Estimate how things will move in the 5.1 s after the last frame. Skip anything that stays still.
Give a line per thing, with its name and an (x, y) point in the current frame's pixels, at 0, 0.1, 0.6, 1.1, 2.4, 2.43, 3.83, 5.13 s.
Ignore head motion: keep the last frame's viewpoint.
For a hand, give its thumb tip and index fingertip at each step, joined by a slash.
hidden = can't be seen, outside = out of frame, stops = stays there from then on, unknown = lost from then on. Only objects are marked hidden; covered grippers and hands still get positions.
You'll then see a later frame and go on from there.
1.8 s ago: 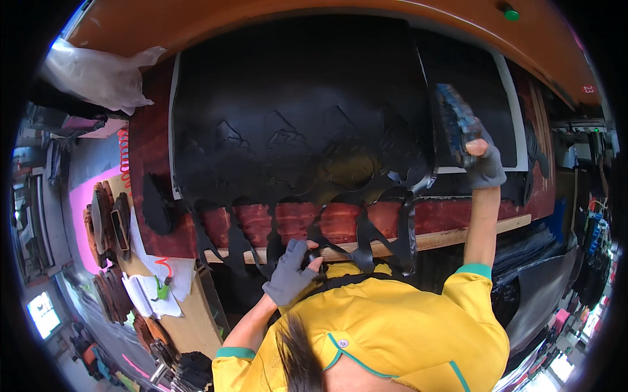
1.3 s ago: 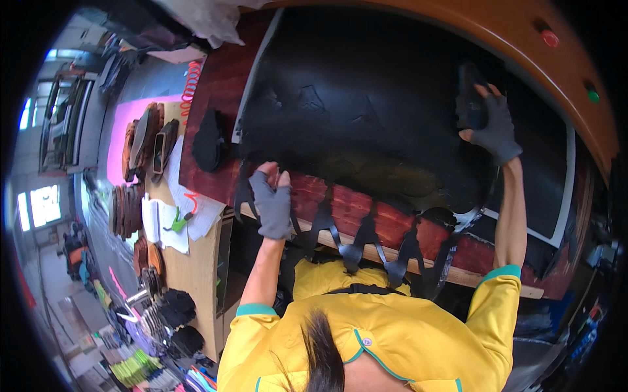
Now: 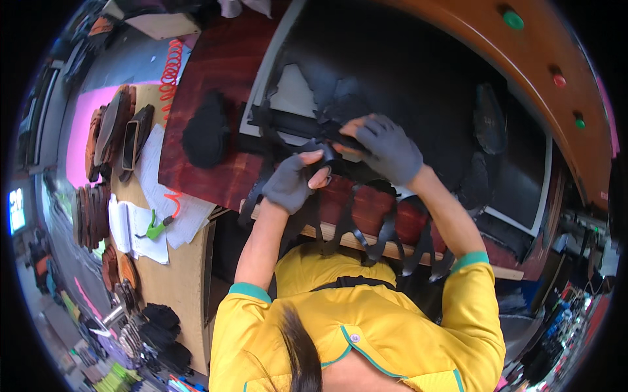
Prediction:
large black leather sheet: (388, 113) (389, 96) (390, 105) (390, 105) (390, 105) (390, 105) (411, 107) (414, 109)
stack of black leather cutouts: (339, 138) (344, 106) (396, 157) (390, 154) (494, 137) (495, 137) (471, 168) (407, 128)
left hand: (313, 151)/(335, 151) (309, 155)/(324, 143) (379, 192)/(381, 174) (377, 193)/(383, 182) (438, 227)/(443, 211) (442, 221)/(446, 204) (445, 204)/(449, 187) (403, 145)/(400, 130)
right hand: (350, 154)/(347, 133) (359, 121)/(365, 98) (412, 168)/(402, 150) (395, 173)/(397, 151) (501, 148)/(505, 140) (500, 148)/(504, 141) (479, 192)/(492, 176) (427, 105)/(429, 95)

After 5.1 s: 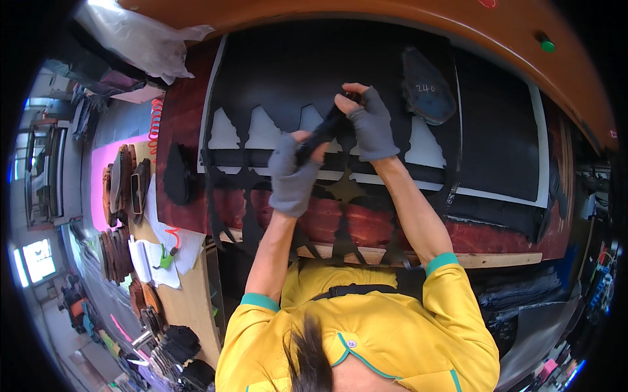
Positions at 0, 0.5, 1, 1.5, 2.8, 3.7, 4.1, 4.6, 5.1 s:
stack of black leather cutouts: (324, 130) (330, 175) (314, 216) (320, 228) (311, 257) (296, 264) (290, 264) (297, 259) (305, 255)
left hand: (323, 148)/(311, 136) (312, 196)/(303, 185) (298, 234)/(283, 217) (307, 253)/(292, 226) (306, 212)/(317, 214) (285, 209)/(289, 209) (268, 233)/(278, 216) (302, 230)/(301, 222) (307, 228)/(299, 230)
right hand: (340, 100)/(346, 88) (325, 170)/(349, 109) (316, 249)/(361, 155) (319, 251)/(363, 181) (294, 305)/(275, 271) (287, 296)/(266, 275) (289, 305)/(265, 272) (296, 301)/(270, 267) (302, 288)/(273, 273)

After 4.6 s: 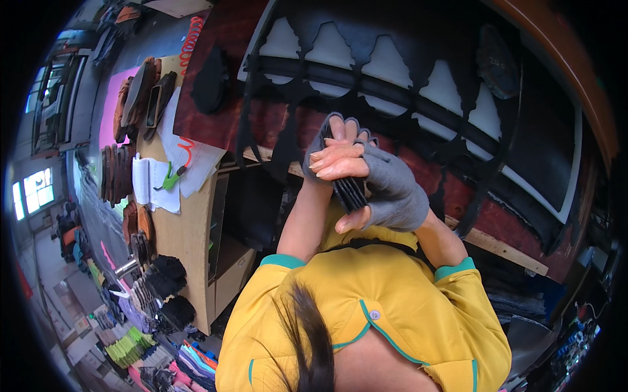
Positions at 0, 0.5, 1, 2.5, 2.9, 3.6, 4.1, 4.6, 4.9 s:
stack of black leather cutouts: (346, 182) (353, 182) (348, 162) (359, 148) (376, 161) (365, 162) (376, 162) (383, 161) (383, 158)
left hand: (354, 155)/(353, 147) (352, 159)/(342, 159) (328, 144)/(323, 146) (346, 171)/(328, 169) (357, 211)/(368, 142) (388, 185)/(374, 131) (394, 186)/(368, 134) (390, 191)/(374, 139) (390, 186)/(376, 136)
right hand: (339, 231)/(322, 179) (353, 215)/(329, 184) (354, 187)/(341, 156) (359, 164)/(369, 116) (368, 180)/(353, 144) (372, 194)/(358, 143) (386, 188)/(369, 143) (397, 184)/(382, 143) (398, 183)/(382, 141)

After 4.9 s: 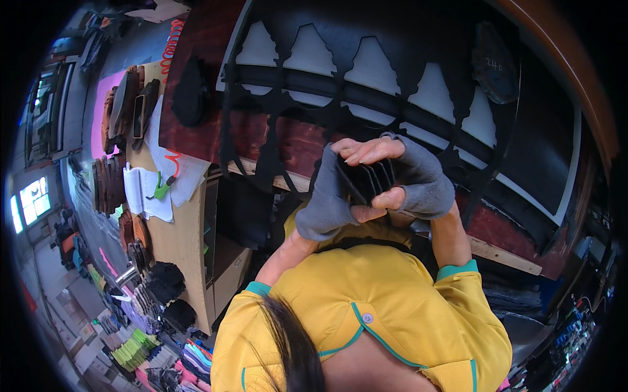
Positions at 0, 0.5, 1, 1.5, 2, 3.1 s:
left hand: (375, 203)/(360, 151) (365, 205)/(359, 138) (360, 211)/(380, 161) (371, 203)/(376, 144) (378, 208)/(379, 141) (388, 199)/(366, 137)
right hand: (379, 209)/(362, 166) (377, 204)/(367, 164) (369, 203)/(359, 147) (370, 204)/(370, 129) (369, 201)/(366, 148) (371, 204)/(360, 156)

